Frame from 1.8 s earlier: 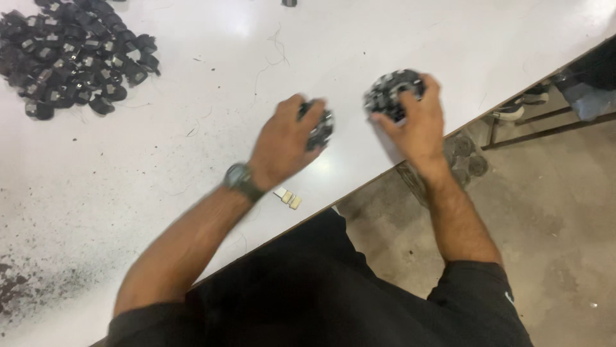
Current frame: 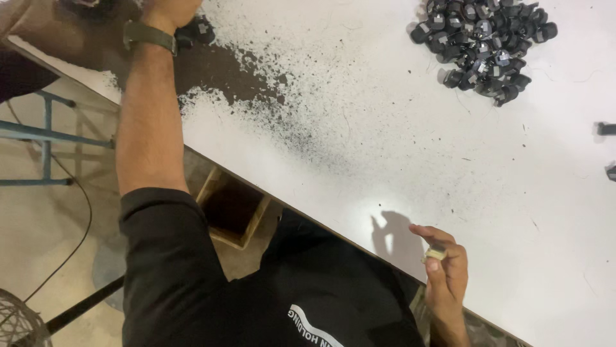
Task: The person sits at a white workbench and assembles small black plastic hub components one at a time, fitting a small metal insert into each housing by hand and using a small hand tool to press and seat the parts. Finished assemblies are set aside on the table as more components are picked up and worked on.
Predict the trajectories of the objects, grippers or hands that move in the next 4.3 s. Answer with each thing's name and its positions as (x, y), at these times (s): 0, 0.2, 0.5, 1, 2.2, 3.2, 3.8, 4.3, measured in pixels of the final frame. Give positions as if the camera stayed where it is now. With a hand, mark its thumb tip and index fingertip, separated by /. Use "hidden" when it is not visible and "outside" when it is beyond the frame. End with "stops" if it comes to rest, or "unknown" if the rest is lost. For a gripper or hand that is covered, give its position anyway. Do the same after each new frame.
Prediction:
small blade with taped handle: (436, 253) (449, 243) (420, 238) (435, 255) (420, 245) (404, 272) (401, 275) hidden
small black hub component: hidden hidden hidden (384, 187) (420, 256) (415, 250) stops
right hand: (429, 255)/(428, 247) (443, 248)/(444, 243) (414, 246)/(417, 242) (422, 259)/(433, 259) (387, 252)/(407, 245) (389, 261)/(399, 262) (386, 263)/(395, 266) (387, 261)/(393, 266)

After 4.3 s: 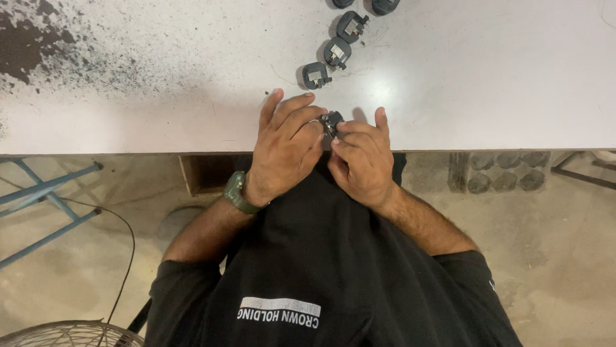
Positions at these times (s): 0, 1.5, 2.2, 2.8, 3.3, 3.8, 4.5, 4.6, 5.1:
small blade with taped handle: hidden (339, 154) (375, 126) (352, 107) (343, 135) (341, 99) (335, 146) stops
small black hub component: (331, 122) (329, 131) (409, 62) stops
small black hub component: (315, 75) (315, 75) (314, 72) (329, 117) (316, 112) (318, 113) (318, 117) stops
left hand: (320, 136)/(320, 132) (315, 138)/(309, 136) (306, 87)/(322, 68) (311, 127)/(320, 115) (314, 132)/(314, 132) (313, 135)/(310, 135) (308, 130)/(305, 127) stops
right hand: (338, 144)/(339, 148) (332, 149)/(337, 146) (375, 133)/(366, 124) (329, 133)/(340, 115) (343, 138)/(349, 129) (323, 125)/(331, 105) (328, 140)/(329, 136) stops

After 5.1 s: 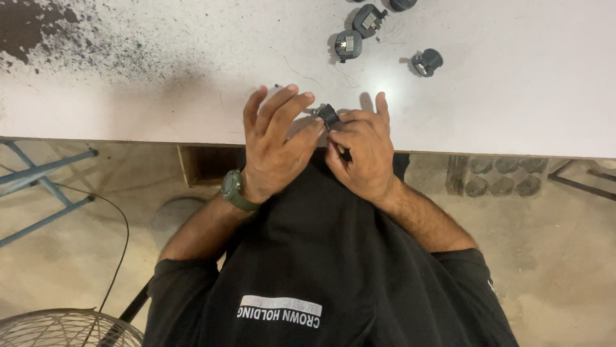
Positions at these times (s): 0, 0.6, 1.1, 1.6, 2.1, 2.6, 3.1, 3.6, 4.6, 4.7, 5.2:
small blade with taped handle: (341, 147) (344, 118) (347, 90) (342, 101) (337, 106) (354, 101) (338, 137) (342, 146) (365, 101) (363, 102) (367, 123)
small black hub component: (327, 117) (326, 116) (326, 110) (322, 117) (321, 122) (331, 118) (334, 117) (334, 120) (415, 78) stops
small black hub component: (348, 44) (348, 44) (348, 44) (348, 44) (348, 44) (348, 44) (348, 44) (348, 44) (349, 119) (348, 119) (341, 117)
left hand: (318, 126)/(316, 125) (314, 125)/(313, 125) (318, 104)/(311, 103) (303, 121)/(300, 120) (309, 125)/(310, 120) (313, 126)/(311, 122) (318, 123)/(317, 104) (319, 121)/(318, 117) (336, 132)/(346, 112) (331, 130)/(341, 117) (328, 128)/(325, 126)
right hand: (331, 139)/(335, 136) (332, 135)/(331, 139) (323, 128)/(334, 101) (320, 131)/(332, 112) (318, 138)/(328, 114) (333, 133)/(342, 109) (338, 143)/(347, 138) (337, 139)/(340, 136) (345, 135)/(356, 108) (343, 133)/(352, 110) (350, 140)/(354, 129)

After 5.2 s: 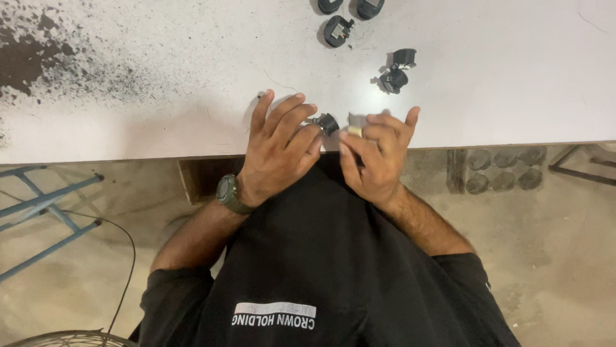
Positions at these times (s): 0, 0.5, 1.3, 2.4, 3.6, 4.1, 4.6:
small blade with taped handle: (354, 127) (340, 153) hidden (337, 111) (370, 121) hidden hidden
small black hub component: (326, 123) (325, 125) (326, 125) (319, 126) (362, 91) (369, 78) (369, 78)
small black hub component: (337, 31) (337, 31) (337, 31) (337, 31) (337, 31) (327, 111) (329, 120)
left hand: (317, 135)/(313, 133) (315, 136)/(315, 136) (314, 136)/(312, 134) (306, 137)/(309, 133) (330, 94)/(338, 69) (336, 120)/(326, 100) (317, 138)/(314, 131)
right hand: (339, 145)/(342, 134) (332, 147)/(335, 143) (332, 147)/(331, 150) (318, 141)/(328, 121) (362, 121)/(365, 114) (333, 132)/(343, 104) (325, 137)/(336, 107)

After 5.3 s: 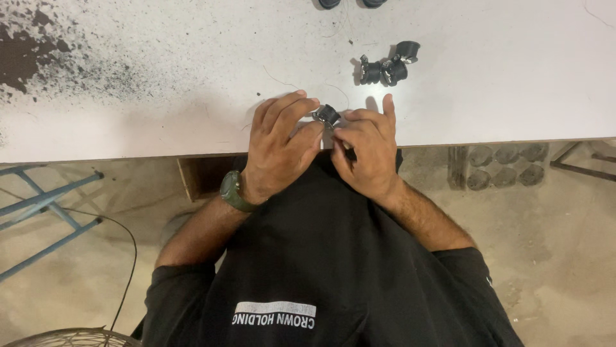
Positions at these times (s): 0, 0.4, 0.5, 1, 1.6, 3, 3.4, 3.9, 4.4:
small blade with taped handle: hidden (342, 149) (342, 150) hidden hidden (337, 151) (342, 150) (342, 121) (341, 93)
small black hub component: (327, 117) (327, 117) (328, 119) (327, 119) (326, 114) (328, 124) (333, 122) (381, 73) (381, 75)
small black hub component: (328, 3) (328, 3) (328, 3) (328, 3) (328, 3) (328, 3) (328, 3) (328, 71) (327, 117)
left hand: (318, 129)/(317, 125) (320, 128)/(319, 127) (317, 127)/(315, 126) (316, 129)/(315, 128) (316, 126)/(305, 110) (311, 131)/(306, 130) (320, 125)/(315, 121) unknown
right hand: (337, 139)/(338, 134) (333, 141)/(335, 137) (334, 142)/(335, 138) (334, 142)/(333, 142) (343, 132)/(343, 120) (330, 144)/(333, 139) (333, 137)/(334, 134) (377, 102)/(376, 91) (323, 127)/(332, 100)

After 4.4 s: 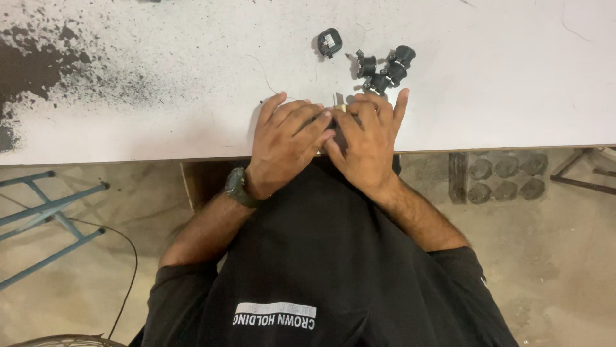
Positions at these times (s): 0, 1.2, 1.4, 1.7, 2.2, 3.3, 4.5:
small blade with taped handle: (341, 104) (340, 154) (340, 155) (338, 155) (338, 155) (359, 129) (344, 136)
left hand: (332, 131)/(329, 110) (313, 136)/(312, 138) (320, 138)/(316, 139) (312, 136)/(309, 131) (322, 140)/(316, 139) (310, 127)/(307, 123) (309, 137)/(303, 136)
right hand: (324, 137)/(332, 111) (333, 146)/(334, 142) (331, 146)/(333, 144) (330, 146)/(333, 145) (329, 146)/(332, 145) (346, 142)/(342, 135) (333, 146)/(335, 135)

